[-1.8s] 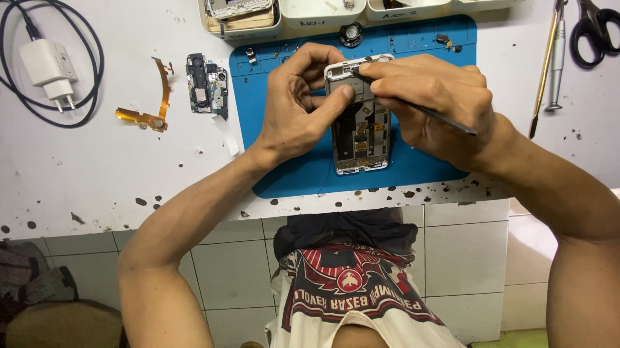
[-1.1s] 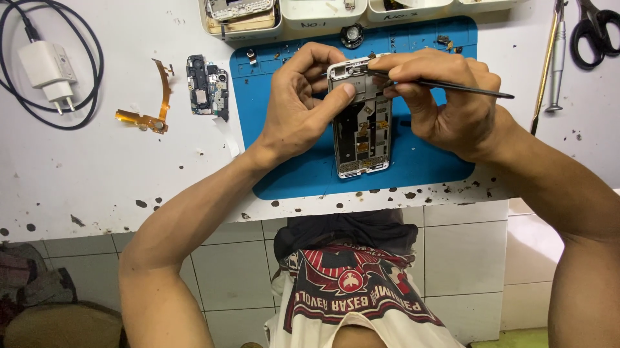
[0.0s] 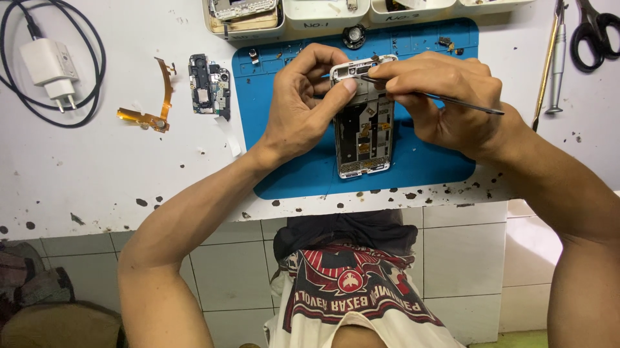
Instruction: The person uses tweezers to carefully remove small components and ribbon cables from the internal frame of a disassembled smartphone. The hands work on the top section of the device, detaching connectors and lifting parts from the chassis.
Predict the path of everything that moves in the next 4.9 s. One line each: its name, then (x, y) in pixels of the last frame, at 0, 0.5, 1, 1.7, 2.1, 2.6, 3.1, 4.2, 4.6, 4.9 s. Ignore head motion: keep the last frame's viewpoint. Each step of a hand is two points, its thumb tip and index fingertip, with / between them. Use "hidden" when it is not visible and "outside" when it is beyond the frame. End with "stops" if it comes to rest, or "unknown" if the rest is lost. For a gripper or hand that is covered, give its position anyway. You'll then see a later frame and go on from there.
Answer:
black tweezers: (432, 95) (432, 94) (441, 98) (426, 109) (418, 111) (432, 104) (452, 100) (413, 116) (406, 114) (403, 114)
right hand: (395, 95)/(394, 83) (395, 95)/(394, 83) (400, 97)/(399, 86) (392, 104)/(393, 91) (385, 103)/(384, 94) (398, 101)/(393, 88) (412, 95)/(411, 80) (403, 118)/(381, 104) (391, 111)/(374, 99) (390, 109)/(373, 99)

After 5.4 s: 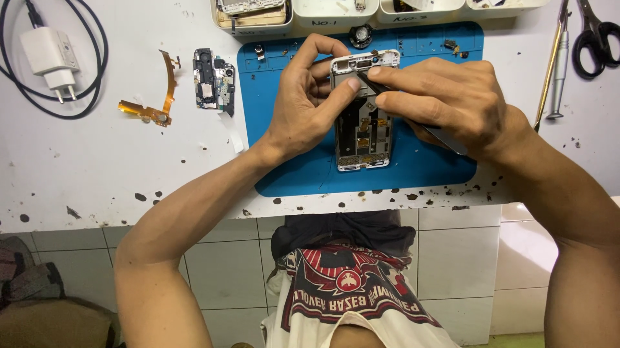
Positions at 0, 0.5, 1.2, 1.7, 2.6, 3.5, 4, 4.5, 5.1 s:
disassembled white smartphone frame: (364, 112) (363, 113) (364, 113) (365, 112) (353, 114) (349, 117) (344, 123) stops
black tweezers: (413, 114) (418, 113) (410, 114) (430, 107) (435, 109) (411, 126) (419, 130) (443, 104) (437, 115)
left hand: (359, 82)/(347, 67) (358, 83)/(346, 67) (358, 81)/(346, 66) (358, 82)/(346, 66) (346, 76)/(353, 54) (355, 75)/(358, 61) (350, 75)/(351, 68) (355, 79)/(356, 70) (358, 91)/(356, 72)
right hand: (396, 109)/(381, 96) (408, 111)/(388, 94) (397, 102)/(384, 98) (400, 103)/(395, 88) (427, 118)/(407, 94) (391, 109)/(390, 115) (405, 119)/(390, 116) (414, 104)/(405, 93) (413, 113)/(403, 99)

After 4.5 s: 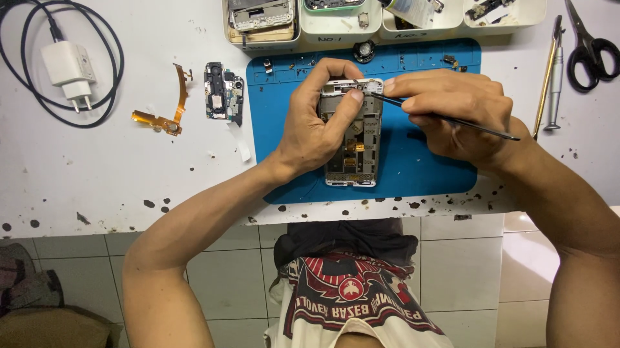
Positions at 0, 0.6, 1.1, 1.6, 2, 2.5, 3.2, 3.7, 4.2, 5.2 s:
black tweezers: (443, 116) (437, 126) (433, 127) (432, 130) (428, 133) (431, 131) (434, 129) (444, 113) (431, 119) (431, 119)
right hand: (415, 116)/(406, 105) (414, 124)/(405, 111) (417, 123)/(402, 112) (410, 126)/(401, 115) (407, 128)/(399, 117) (413, 120)/(402, 115) (409, 126)/(405, 112) (414, 111)/(411, 100) (404, 117)/(398, 105) (402, 116)/(402, 102)

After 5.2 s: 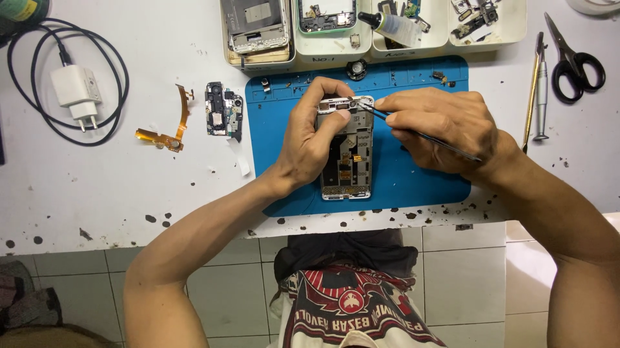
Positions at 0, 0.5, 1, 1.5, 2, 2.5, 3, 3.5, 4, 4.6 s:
black tweezers: (419, 132) (416, 135) (418, 135) (423, 135) (420, 135) (421, 140) (422, 145) (425, 141) (412, 156) (405, 157)
left hand: (343, 112)/(348, 102) (346, 118)/(350, 104) (346, 118)/(350, 104) (346, 115)/(350, 104) (345, 114)/(350, 104) (347, 114)/(350, 103) (349, 107)/(347, 103) (352, 117)/(351, 107) stops
right hand: (393, 130)/(392, 117) (391, 130)/(387, 118) (394, 131)/(389, 120) (398, 131)/(394, 119) (393, 128)/(391, 120) (394, 136)/(392, 124) (396, 139)/(392, 128) (398, 137)/(395, 125) (389, 140)/(387, 137) (389, 137)/(381, 136)

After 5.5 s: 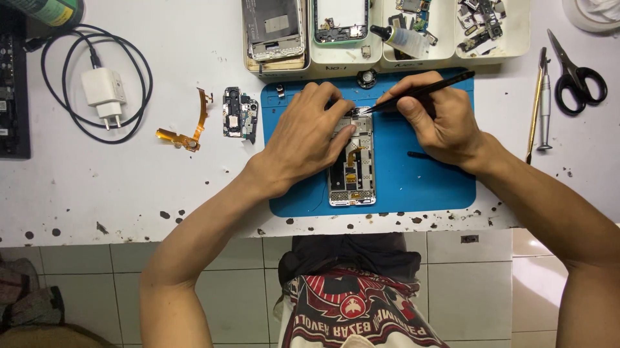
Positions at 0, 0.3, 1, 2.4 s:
black tweezers: (418, 92) (416, 90) (441, 81) (425, 126)
left hand: (354, 127)/(350, 106) (345, 129)/(355, 99) stops
right hand: (400, 101)/(395, 89) (398, 98)/(393, 88) (427, 105)/(422, 96) (435, 171)/(440, 153)

